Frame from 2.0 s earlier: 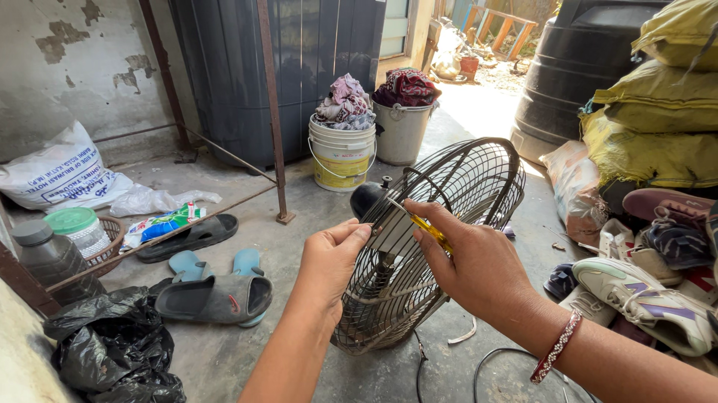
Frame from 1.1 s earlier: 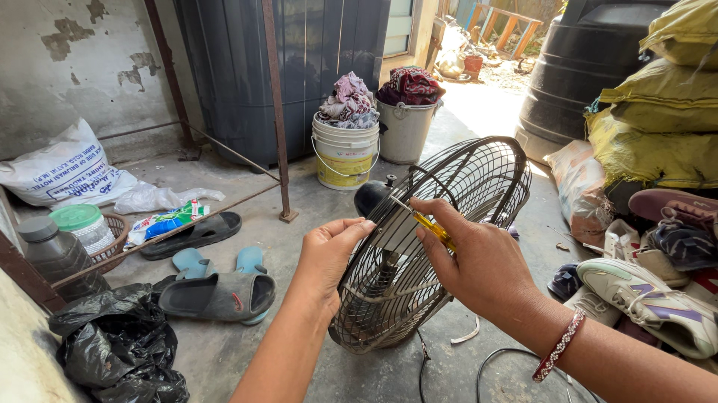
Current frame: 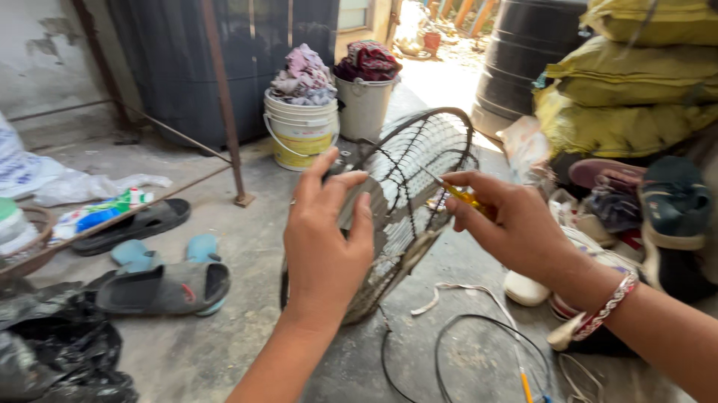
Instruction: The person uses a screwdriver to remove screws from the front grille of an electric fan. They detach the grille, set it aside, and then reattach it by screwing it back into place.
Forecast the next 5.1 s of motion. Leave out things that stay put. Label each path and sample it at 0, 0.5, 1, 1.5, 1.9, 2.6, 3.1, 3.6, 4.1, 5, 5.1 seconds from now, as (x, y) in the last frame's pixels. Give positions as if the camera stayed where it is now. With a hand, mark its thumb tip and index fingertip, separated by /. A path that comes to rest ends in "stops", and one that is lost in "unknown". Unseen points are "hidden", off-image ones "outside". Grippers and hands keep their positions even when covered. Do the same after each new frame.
small yellow-handled screwdriver: (458, 193) (548, 202) (561, 195) (557, 216) (516, 246) (478, 241) (475, 239) (478, 235) (481, 230) (481, 258) (469, 274)
left hand: (363, 200)/(359, 179) (456, 239)/(457, 219) (504, 234)/(500, 221) (513, 237)/(505, 230) (488, 263)/(482, 257) (460, 259)/(459, 255) (460, 255)/(460, 252) (460, 252)/(460, 249) (459, 251)/(460, 246) (459, 270)/(453, 256) (460, 277)/(456, 259)
right hand: (450, 204)/(443, 182) (541, 218)/(537, 198) (554, 208)/(550, 187) (554, 223)/(553, 215) (514, 255)/(515, 253) (486, 251)/(486, 235) (485, 243)/(484, 244) (486, 237)/(484, 235) (490, 239)/(492, 238) (473, 261)/(475, 257) (462, 277)/(464, 274)

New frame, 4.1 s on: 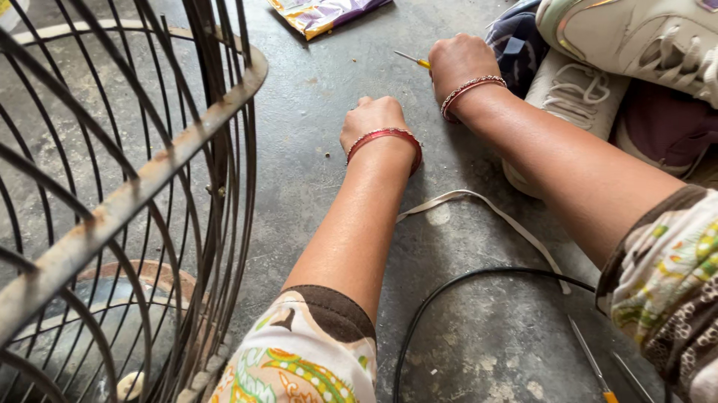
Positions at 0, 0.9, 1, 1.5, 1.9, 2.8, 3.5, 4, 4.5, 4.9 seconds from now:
small yellow-handled screwdriver: (422, 63) (437, 141) (421, 188) (344, 361) outside outside outside (375, 395) hidden hidden
left hand: (391, 134)/(390, 121) (396, 207)/(373, 176) (402, 230)/(380, 189) outside outside outside outside outside unknown
right hand: (442, 74)/(446, 71) (422, 155)/(424, 143) (409, 201)/(412, 191) (331, 389)/(333, 372) outside outside outside outside/(341, 388) unknown

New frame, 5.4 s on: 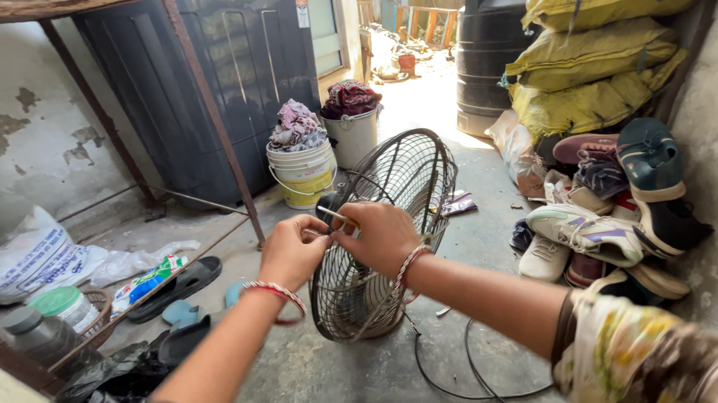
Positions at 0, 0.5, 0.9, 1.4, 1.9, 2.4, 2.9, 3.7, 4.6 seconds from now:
small yellow-handled screwdriver: (346, 221) (346, 227) (346, 234) (353, 222) (368, 237) (369, 245) (368, 242) (365, 241) (356, 244)
left hand: (329, 237)/(324, 233) (332, 239)/(336, 231) (333, 244)/(338, 235) (335, 245)/(338, 236) (334, 238)/(337, 229) stops
right hand: (337, 236)/(341, 229) (339, 242)/(354, 234) (338, 243)/(349, 233) (345, 239)/(354, 229) (370, 246)/(364, 233) (367, 253)/(361, 237) (367, 250)/(361, 235) (370, 251)/(357, 232) (362, 254)/(366, 247)

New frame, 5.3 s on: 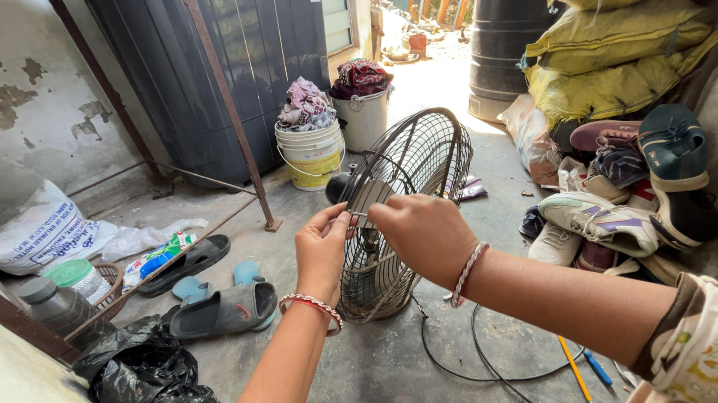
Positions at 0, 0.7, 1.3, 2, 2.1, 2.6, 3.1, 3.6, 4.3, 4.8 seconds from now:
right hand: (383, 226)/(386, 221) (382, 232)/(381, 226) (372, 230)/(371, 223) (371, 224)/(367, 226) (371, 224)/(365, 226) (371, 222)/(373, 222) (370, 222)/(374, 220) (388, 226)/(388, 219) (375, 217)/(393, 213) (382, 225)/(383, 220)

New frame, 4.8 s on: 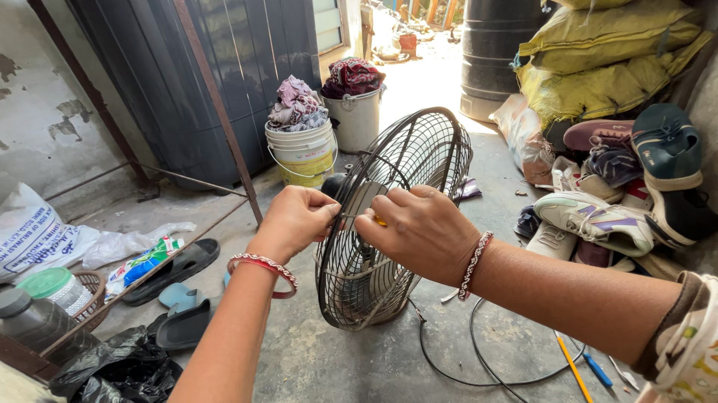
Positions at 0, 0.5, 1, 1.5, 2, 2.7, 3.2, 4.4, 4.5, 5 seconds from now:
small yellow-handled screwdriver: (375, 219) (373, 216) (368, 211) (363, 232) (372, 233) (385, 238) (386, 229) (362, 220) (360, 217) (411, 261)
electric fan with wire grille: (388, 219) (390, 217) (388, 218) (389, 218) (393, 217) (395, 217) (398, 217) stops
left hand: (336, 207)/(338, 215) (337, 203)/(338, 211) (332, 221)/(340, 214) (333, 225)/(338, 213) (337, 221)/(343, 205) (342, 226)/(344, 207) (354, 229)/(358, 203) (352, 222)/(353, 214) (344, 224)/(343, 218) (389, 235)/(386, 219)
right hand: (377, 229)/(378, 225) (383, 220)/(391, 209) (362, 221)/(363, 194) (367, 244)/(355, 210) (388, 220)/(362, 209) (395, 225)/(381, 215) (396, 222)/(377, 207) (359, 224)/(364, 217) (358, 223)/(363, 216) (392, 263)/(402, 260)

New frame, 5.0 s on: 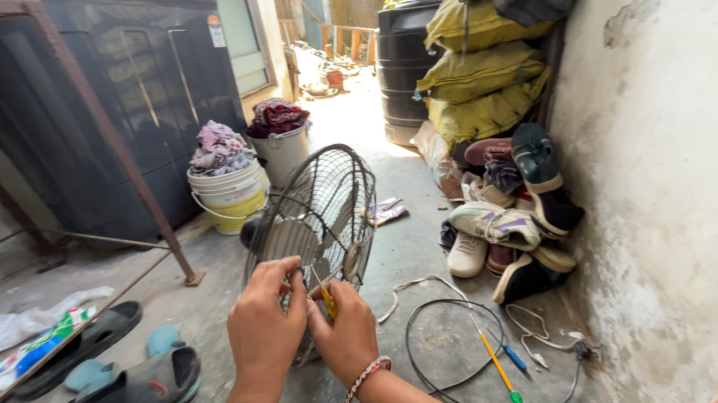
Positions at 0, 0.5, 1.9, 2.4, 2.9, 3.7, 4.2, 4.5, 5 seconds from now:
small yellow-handled screwdriver: (326, 297) (374, 324) hidden hidden (385, 335) (373, 298) (369, 264) (338, 262) (308, 265)
electric fan with wire grille: (311, 249) (311, 249) (311, 249) (311, 249) (311, 249) (321, 238) (312, 244) (306, 247) (267, 244)
left hand: (298, 277)/(294, 262) (350, 335)/(346, 318) unknown
right hand: (308, 303)/(318, 297) (357, 328)/(367, 326) unknown

